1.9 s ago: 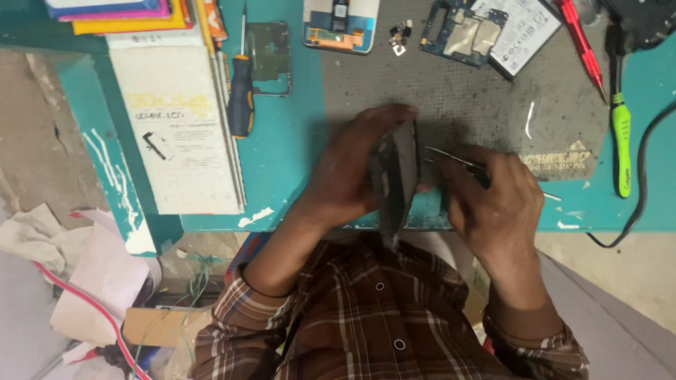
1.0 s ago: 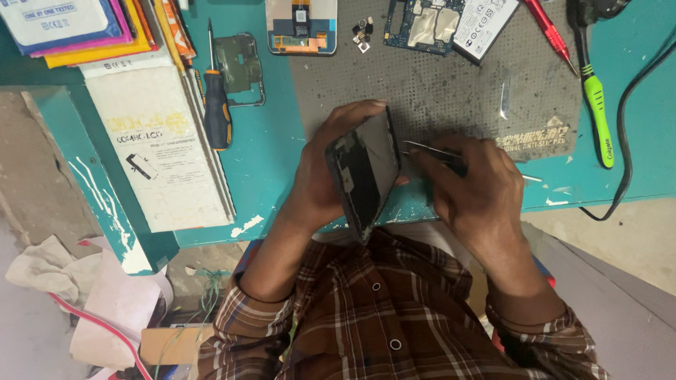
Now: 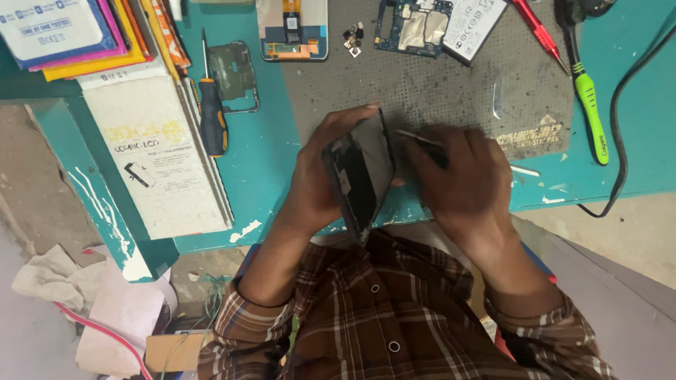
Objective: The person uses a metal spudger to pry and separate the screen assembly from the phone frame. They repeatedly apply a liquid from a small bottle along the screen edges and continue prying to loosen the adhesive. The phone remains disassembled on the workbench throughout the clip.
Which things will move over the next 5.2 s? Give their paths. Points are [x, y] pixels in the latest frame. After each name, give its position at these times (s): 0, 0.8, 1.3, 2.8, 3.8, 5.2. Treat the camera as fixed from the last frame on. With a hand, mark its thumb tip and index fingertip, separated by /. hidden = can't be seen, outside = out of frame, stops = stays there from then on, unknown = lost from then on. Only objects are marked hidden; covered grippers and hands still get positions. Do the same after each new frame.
black phone frame with grey panel: [360, 174] [361, 172] [361, 165] stops
metal tweezers (prying tool): [459, 151] [463, 158] [461, 155] [449, 132] [448, 132] [451, 140]
left hand: [397, 188]/[370, 110] [398, 185]/[376, 114] [400, 183]/[374, 116] [400, 183]/[370, 118] [401, 181]/[375, 124] [402, 183]/[377, 124]
right hand: [422, 168]/[403, 136] [423, 178]/[407, 144] [407, 173]/[404, 145] [409, 142]/[398, 114] [410, 140]/[399, 114] [413, 142]/[401, 118]

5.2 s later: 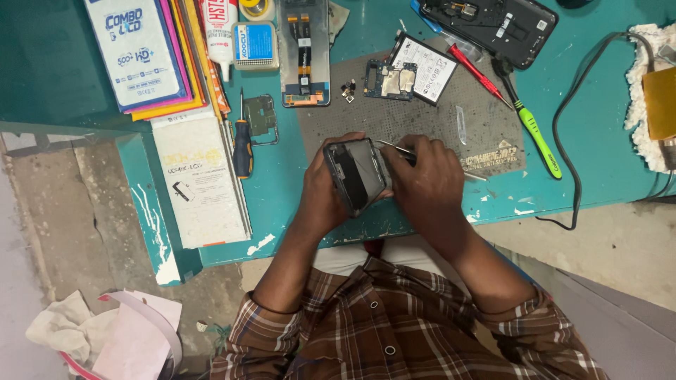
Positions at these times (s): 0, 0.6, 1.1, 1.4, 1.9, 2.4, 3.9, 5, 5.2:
metal tweezers (prying tool): [426, 158] [423, 155] [422, 156] [432, 176] [433, 184] [433, 184] [441, 172] [443, 183] [444, 184]
right hand: [397, 162]/[386, 143] [391, 160]/[383, 142] [398, 164]/[387, 145] [401, 180]/[390, 164] [398, 186]/[391, 170] [395, 187]/[391, 171] [395, 182]/[386, 163] [403, 194]/[396, 181] [401, 196]/[396, 184]

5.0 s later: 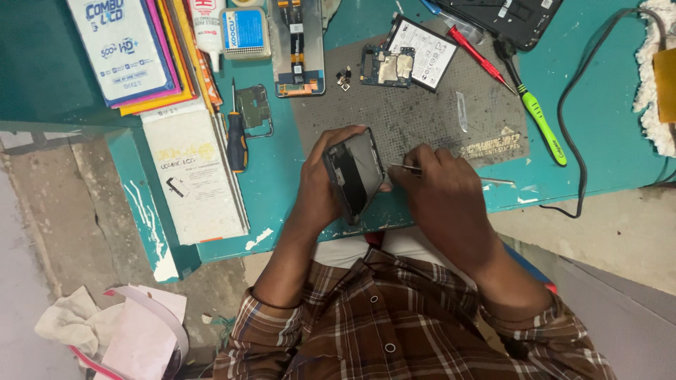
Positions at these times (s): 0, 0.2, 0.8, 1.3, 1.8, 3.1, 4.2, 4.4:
black phone frame with grey panel: [355, 174] [357, 179] [363, 188] [348, 167] stops
metal tweezers (prying tool): [444, 173] [444, 174] [445, 180] [438, 154] [425, 131] stops
left hand: [388, 187]/[363, 129] [385, 188]/[364, 131] [385, 193]/[372, 138] [390, 184]/[365, 153] [389, 184]/[366, 148] [392, 183]/[363, 138] stops
right hand: [402, 185]/[395, 172] [400, 187]/[394, 175] [396, 193]/[392, 186] [403, 160]/[397, 148] [391, 145]/[382, 131] [391, 138]/[386, 129] stops

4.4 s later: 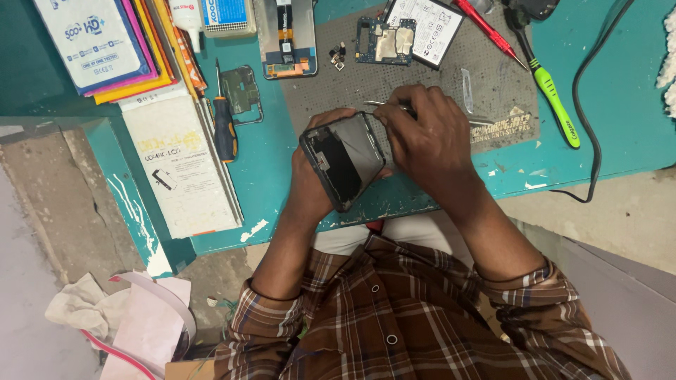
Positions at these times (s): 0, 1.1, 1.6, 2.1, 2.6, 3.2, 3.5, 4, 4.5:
black phone frame with grey panel: [343, 159] [342, 159] [343, 159] [356, 181] [355, 183] [285, 174] [297, 197] [313, 207] [297, 193]
metal tweezers (prying tool): [425, 113] [428, 115] [433, 129] [448, 161] [448, 169] [466, 98] stops
green and black toothbrush: [541, 77] [541, 77] [541, 77] [541, 77] [541, 77] [550, 86] [504, 113] [469, 158] [466, 195]
left hand: [390, 172]/[355, 120] [391, 171]/[356, 118] [392, 173]/[359, 127] [384, 175]/[364, 125] [383, 175]/[365, 127] [370, 199]/[316, 123] [385, 220]/[331, 146] [395, 220]/[345, 149] [383, 198]/[326, 133]
right hand: [387, 118]/[381, 109] [389, 118]/[378, 108] [399, 136]/[387, 123] [409, 173]/[400, 161] [407, 187]/[404, 178] [537, 85]/[544, 69] [506, 115]/[498, 134] [442, 151]/[429, 148] [443, 194]/[430, 190]

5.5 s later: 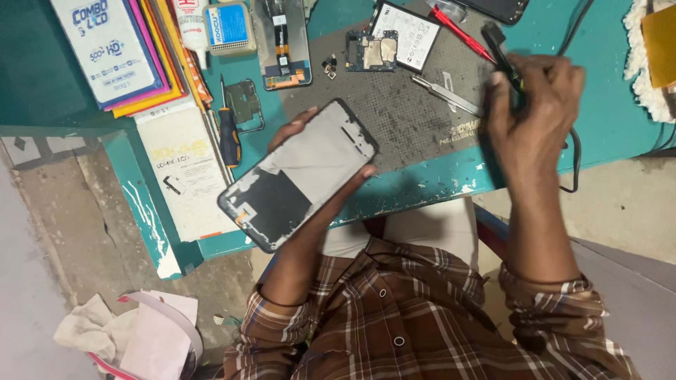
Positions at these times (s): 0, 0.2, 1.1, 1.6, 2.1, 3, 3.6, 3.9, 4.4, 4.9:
black phone frame with grey panel: [298, 174] [327, 178] [356, 169] [310, 164] [318, 165] [319, 170] [318, 166] [318, 166] [320, 167] [333, 172]
dark bottle with white and yellow label: hidden hidden outside hidden hidden [466, 148] [472, 167] [473, 167] [466, 164] [458, 151]
left hand: [371, 173]/[306, 127] [395, 172]/[332, 125] [348, 188]/[339, 104] [254, 224]/[306, 116] [339, 187]/[286, 134] [370, 242]/[289, 151] [369, 238]/[288, 149] [368, 239]/[288, 146] [370, 243]/[290, 149] [379, 250]/[302, 151]
right hand: [496, 79]/[502, 66] [426, 129]/[422, 107] outside unknown

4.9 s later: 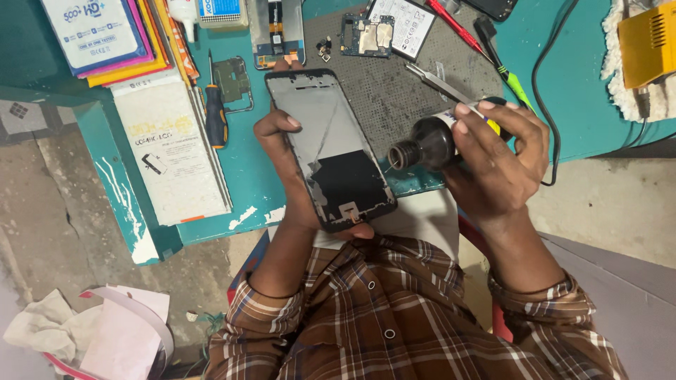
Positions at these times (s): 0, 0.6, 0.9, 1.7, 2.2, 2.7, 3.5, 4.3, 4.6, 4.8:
black phone frame with grey panel: [330, 149] [335, 154] [340, 158] [347, 170] [353, 177] [362, 186] [369, 193] [338, 137] [344, 133] [344, 133]
metal tweezers (prying tool): [443, 85] [443, 85] [443, 85] [443, 85] [443, 85] [443, 85] [443, 85] [443, 85] [443, 85] [452, 67]
dark bottle with white and yellow label: [452, 135] [450, 131] [450, 125] [450, 119] [448, 110] [452, 97] [454, 85] hidden hidden hidden
left hand: [374, 229]/[298, 126] [373, 231]/[305, 128] [377, 240]/[312, 135] [379, 251]/[319, 149] [380, 250]/[326, 153] [388, 267]/[333, 158] [393, 280]/[341, 167] [386, 194]/[325, 119] [389, 187]/[334, 115] [389, 187]/[334, 113]
right hand: [441, 139]/[456, 127] [448, 135]/[453, 128] [450, 126]/[451, 117] [443, 125]/[449, 108] [448, 114]/[448, 100] [454, 104]/[452, 87] [458, 94]/[452, 71] unknown

